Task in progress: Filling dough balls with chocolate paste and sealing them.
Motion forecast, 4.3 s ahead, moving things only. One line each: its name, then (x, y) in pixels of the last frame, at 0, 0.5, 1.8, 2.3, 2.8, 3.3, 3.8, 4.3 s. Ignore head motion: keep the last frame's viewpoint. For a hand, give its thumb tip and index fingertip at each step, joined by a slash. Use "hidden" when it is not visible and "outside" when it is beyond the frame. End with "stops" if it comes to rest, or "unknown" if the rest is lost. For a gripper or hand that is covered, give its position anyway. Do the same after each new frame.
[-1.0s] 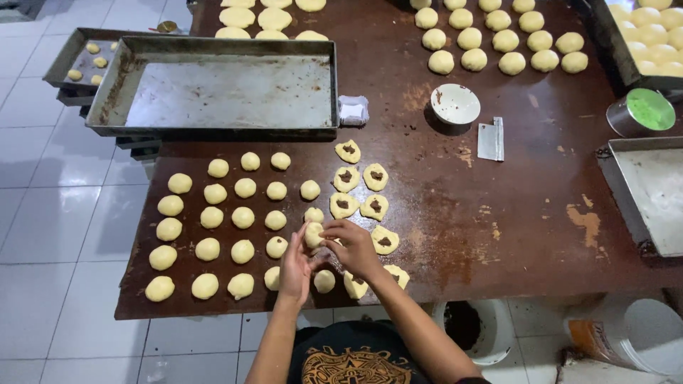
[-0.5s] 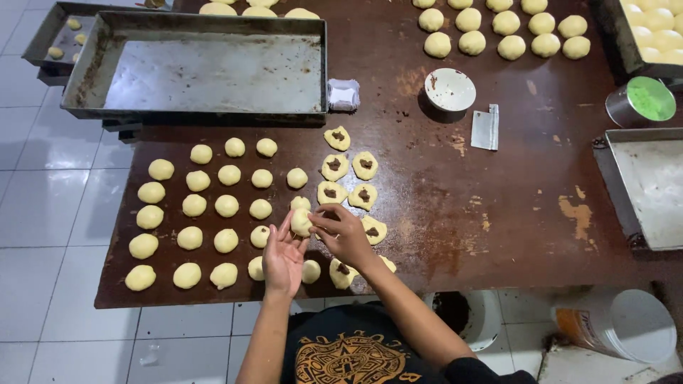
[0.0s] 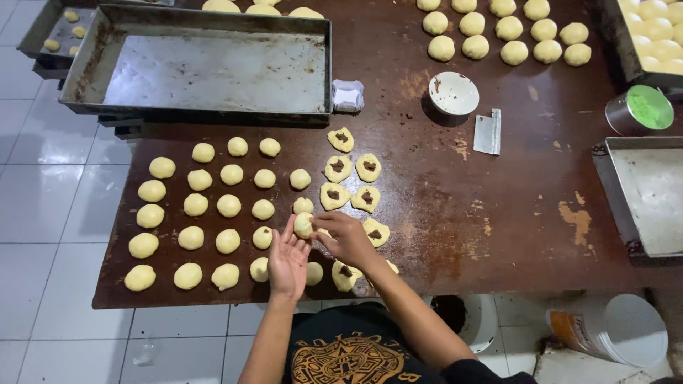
round sealed dough ball: (304, 225) (290, 228) (306, 196) (314, 152) (314, 142) stops
dough piece with chocolate filling: (345, 275) (345, 275) (345, 275) (345, 275) (345, 275) (345, 275) (344, 268) (344, 245)
left hand: (272, 229)/(293, 211) (271, 228)/(281, 213) (296, 199)/(300, 186) (291, 187)/(293, 178) (292, 202)/(300, 195) (276, 238)/(283, 234) (296, 249)/(306, 248) (321, 229)/(340, 229)
right hand: (316, 234)/(312, 229) (306, 235)/(305, 225) (323, 209)/(321, 196) (309, 164)/(318, 160) (316, 168)/(324, 138) (359, 272)/(373, 244) (347, 280)/(357, 271) (347, 249)/(358, 241)

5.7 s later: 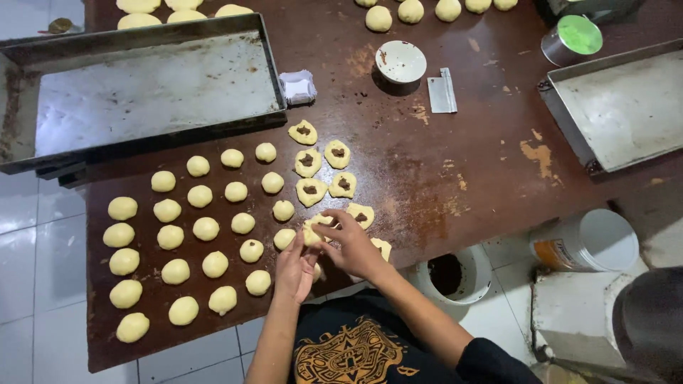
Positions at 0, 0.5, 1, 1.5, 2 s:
dough piece with chocolate filling: (315, 231) (298, 241) (305, 244) (311, 245) (315, 246)
left hand: (298, 239)/(307, 232) (284, 233)/(300, 228) (278, 240)/(302, 227) (296, 246)/(296, 230) (303, 243)/(303, 219)
right hand: (317, 243)/(314, 228) (307, 250)/(304, 237) (319, 246)/(317, 243) (321, 245)/(319, 241) (323, 247)/(322, 245)

